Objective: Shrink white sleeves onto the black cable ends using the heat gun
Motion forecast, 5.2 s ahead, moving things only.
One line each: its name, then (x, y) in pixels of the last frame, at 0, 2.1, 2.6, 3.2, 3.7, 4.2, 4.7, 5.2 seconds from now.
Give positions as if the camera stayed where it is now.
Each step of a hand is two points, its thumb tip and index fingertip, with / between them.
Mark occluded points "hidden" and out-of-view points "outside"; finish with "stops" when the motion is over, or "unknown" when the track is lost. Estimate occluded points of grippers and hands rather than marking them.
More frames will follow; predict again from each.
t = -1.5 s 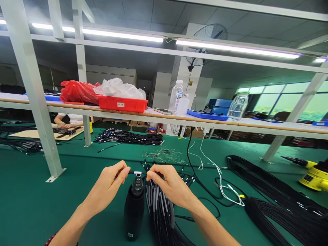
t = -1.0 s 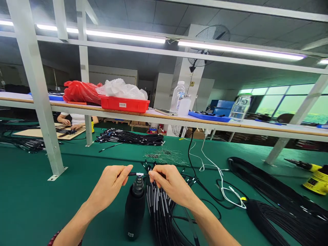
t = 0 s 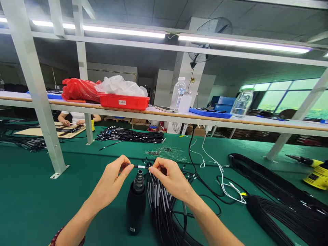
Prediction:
black cable with white sleeve: hidden (117, 203) (141, 183) (140, 171) stops
left hand: (133, 162)/(128, 172) (121, 204)/(121, 206) (131, 185)/(126, 194) (132, 163)/(122, 179) (134, 163)/(125, 176) (134, 164)/(125, 176) (134, 163)/(125, 181) (134, 166)/(127, 177)
right hand: (150, 165)/(156, 174) (165, 205)/(156, 184) (149, 176)/(155, 187) (147, 169)/(152, 176) (147, 168)/(151, 174) (149, 169)/(150, 174) (150, 171)/(150, 179) (150, 169)/(149, 179)

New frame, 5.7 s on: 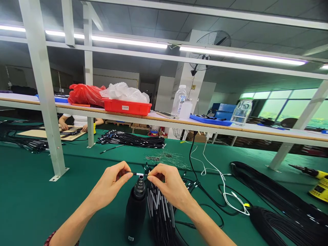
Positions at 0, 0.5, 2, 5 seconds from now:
left hand: (134, 171)/(128, 179) (133, 165)/(126, 182) (132, 168)/(130, 176) outside
right hand: (150, 176)/(147, 181) (150, 175)/(148, 185) (150, 180)/(150, 183) outside/(170, 237)

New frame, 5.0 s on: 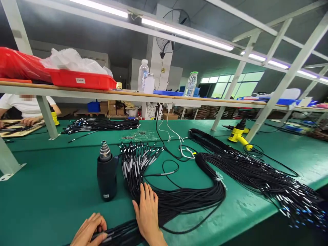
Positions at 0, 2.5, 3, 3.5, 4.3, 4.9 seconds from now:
black cable with white sleeve: hidden hidden hidden (89, 203) (98, 148) (88, 189)
right hand: (136, 198)/(140, 184) (138, 197)/(139, 184) (140, 197)/(140, 181) (90, 206)/(93, 201) (106, 143)/(115, 147) (85, 188)/(94, 195)

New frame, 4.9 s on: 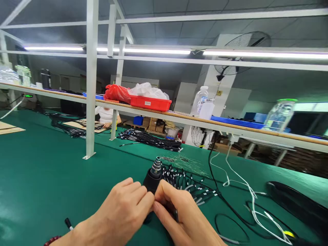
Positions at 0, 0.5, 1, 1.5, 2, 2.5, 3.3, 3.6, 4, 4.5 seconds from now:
black cable with white sleeve: (153, 204) (155, 204) (157, 205) (159, 159) stops
left hand: (152, 198)/(146, 210) outside (148, 203)/(140, 218) (154, 149)/(141, 167) (157, 151)/(146, 163) (157, 152)/(148, 160) (155, 148)/(147, 163) (156, 153)/(149, 159) (154, 147)/(148, 161) (155, 152)/(149, 159)

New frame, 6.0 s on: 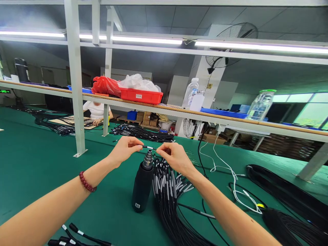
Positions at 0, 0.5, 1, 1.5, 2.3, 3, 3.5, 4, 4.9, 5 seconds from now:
black heat gun: (143, 183) (143, 183) (143, 183) (144, 179) (140, 195) (140, 203) (139, 208) stops
black cable with white sleeve: (150, 148) (157, 151) (179, 186) hidden hidden hidden hidden hidden hidden hidden
black cable with white sleeve: hidden hidden hidden hidden hidden hidden (88, 240) outside (152, 172) (152, 170)
left hand: (145, 146)/(144, 148) (139, 140)/(139, 138) (128, 195)/(127, 180) (148, 201)/(141, 182) (142, 220)/(135, 195) (137, 226)/(133, 199) outside/(96, 238) outside (140, 165)/(126, 182) (140, 162)/(130, 178)
right hand: (157, 149)/(158, 156) (164, 144)/(163, 151) (179, 190)/(179, 185) (164, 209)/(161, 205) outside outside (162, 242)/outside outside (160, 168)/(172, 176) (159, 166)/(172, 175)

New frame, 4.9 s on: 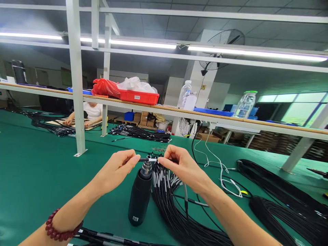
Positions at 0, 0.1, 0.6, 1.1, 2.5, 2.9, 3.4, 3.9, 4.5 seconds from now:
left hand: (142, 154)/(130, 169) (141, 151)/(133, 166) (144, 148)/(136, 160) (144, 151)/(137, 157) (142, 146)/(135, 161) (142, 147)/(136, 164) (144, 152)/(137, 159) (144, 149)/(138, 158) (143, 147)/(137, 158)
right hand: (158, 156)/(168, 163) (158, 155)/(168, 162) (155, 152)/(165, 157) (154, 153)/(163, 158) (157, 155)/(159, 164) (156, 155)/(156, 162) (157, 155)/(157, 162) (158, 155)/(158, 163) (158, 154)/(162, 163)

